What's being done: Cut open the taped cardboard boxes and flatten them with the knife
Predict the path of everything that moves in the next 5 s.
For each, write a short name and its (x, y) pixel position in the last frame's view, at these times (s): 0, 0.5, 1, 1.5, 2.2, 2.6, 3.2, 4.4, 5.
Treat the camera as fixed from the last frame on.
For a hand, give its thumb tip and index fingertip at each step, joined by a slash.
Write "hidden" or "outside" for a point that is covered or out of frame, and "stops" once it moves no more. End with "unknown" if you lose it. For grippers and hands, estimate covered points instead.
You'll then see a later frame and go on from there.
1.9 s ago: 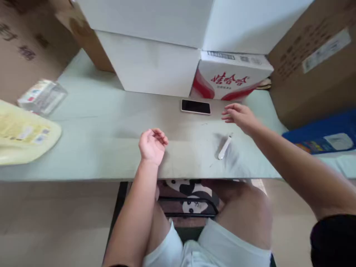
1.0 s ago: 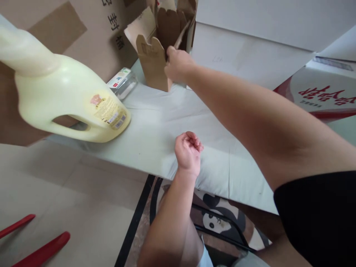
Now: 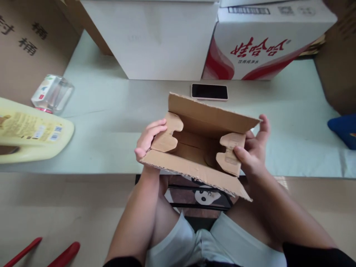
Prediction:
small brown cardboard box: (200, 147) (240, 148) (244, 138) (235, 137) (219, 99) (223, 99) (235, 107) (227, 117) (228, 120)
left hand: (125, 148)/(167, 132) (163, 136)/(168, 127) (176, 125)/(180, 115) (172, 123)/(177, 115) (148, 116)/(150, 115) (161, 115)/(179, 127) (186, 127)/(192, 132) (184, 133)/(182, 130) (207, 160)/(211, 149)
right hand: (232, 146)/(255, 116) (241, 145)/(233, 135) (253, 143)/(244, 135) (251, 142)/(244, 134) (224, 145)/(213, 126) (225, 151)/(222, 124) (245, 143)/(235, 127) (240, 147)/(230, 134) (222, 156)/(217, 140)

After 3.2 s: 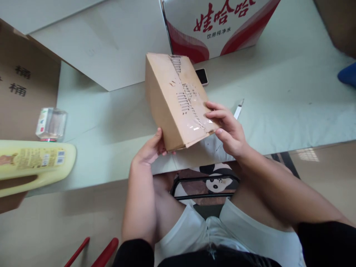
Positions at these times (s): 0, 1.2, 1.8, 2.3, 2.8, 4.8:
small brown cardboard box: (177, 102) (178, 112) (167, 117) (167, 118) (168, 117) (169, 115)
white utility knife: (238, 111) (238, 111) (238, 111) (238, 111) (238, 111) (222, 169)
left hand: (162, 127)/(176, 129) (166, 132)/(166, 129) (182, 157)/(185, 145) (180, 161)/(183, 147) (179, 160)/(186, 143) (188, 149)/(187, 146)
right hand: (215, 132)/(204, 117) (210, 137)/(202, 125) (197, 150)/(190, 135) (197, 149)/(190, 136) (197, 150)/(191, 135) (216, 171)/(211, 167)

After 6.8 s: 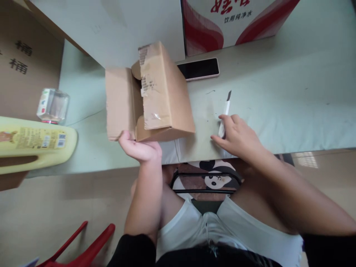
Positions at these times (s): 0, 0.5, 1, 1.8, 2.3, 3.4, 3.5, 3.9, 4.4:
small brown cardboard box: (151, 95) (179, 100) (185, 98) (193, 103) (177, 117) (172, 104) (172, 108) (228, 91) outside
white utility knife: (225, 115) (214, 123) stops
left hand: (121, 130)/(133, 108) (151, 122)/(144, 118) (146, 116)/(154, 113) (150, 113)/(153, 112) (137, 116)/(148, 115) (126, 115)/(131, 113) (128, 114)/(132, 111) (135, 107)/(139, 116) (143, 107)/(140, 122)
right hand: (213, 134)/(219, 117) (205, 135)/(205, 115) (207, 135)/(212, 130) (241, 114)/(231, 120) (238, 108)/(228, 106) (206, 126)/(205, 124) (201, 133)/(202, 133) (246, 135)/(247, 142) (341, 66)/(352, 62)

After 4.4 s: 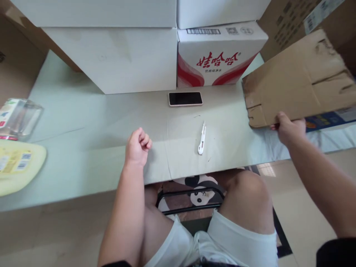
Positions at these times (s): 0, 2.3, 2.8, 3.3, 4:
small brown cardboard box: (62, 53) (35, 79) (143, 141) (177, 126) (177, 134)
left hand: (143, 127)/(138, 141) (57, 152)/(62, 160) (86, 131)/(97, 137) (131, 132)/(138, 129) (143, 131)/(143, 118)
right hand: (273, 109)/(277, 108) (40, 80)/(34, 84) (192, 145)/(188, 152) (200, 142)/(214, 115) (206, 149)/(198, 133)

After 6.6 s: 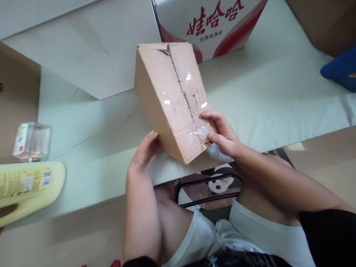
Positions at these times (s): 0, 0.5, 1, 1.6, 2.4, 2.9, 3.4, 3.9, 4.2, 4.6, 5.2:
small brown cardboard box: (174, 100) (170, 117) (157, 132) (157, 133) (153, 133) (153, 133) (153, 134) (155, 131) stops
white utility knife: (208, 119) (208, 119) (208, 119) (208, 119) (208, 119) (208, 119) (208, 119) (212, 128) (216, 119) (220, 116) (224, 177)
left hand: (159, 130)/(165, 128) (147, 127)/(145, 123) unknown
right hand: (207, 136)/(199, 118) (205, 135)/(194, 124) (194, 149)/(183, 137) (196, 146)/(183, 135) (194, 148)/(181, 135) (194, 147)/(181, 135) (200, 143)/(187, 131) (209, 134)/(209, 132) (220, 131)/(212, 122) (227, 133)/(217, 123) (221, 198)/(211, 184)

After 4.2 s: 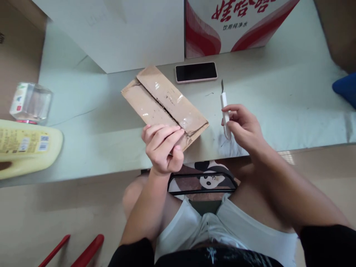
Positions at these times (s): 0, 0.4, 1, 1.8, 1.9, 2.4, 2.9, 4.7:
small brown cardboard box: (165, 108) (164, 109) (164, 108) (164, 108) (164, 107) (162, 109) (137, 101) (169, 108)
white utility knife: (225, 111) (233, 104) (228, 159) (219, 142) (221, 144) (239, 157) (218, 109) hidden
left hand: (179, 146)/(187, 133) (180, 152)/(183, 136) (181, 148)/(182, 137) (178, 148)/(180, 138) (178, 148)/(180, 139) (185, 150)/(165, 136) (122, 131)/(132, 112) (143, 136)/(140, 135)
right hand: (225, 124)/(220, 114) (237, 122)/(228, 111) (223, 177)/(213, 167) (220, 143)/(209, 145) (220, 140)/(208, 144) (249, 164)/(229, 168) (201, 132)/(208, 114) (217, 115)/(213, 124)

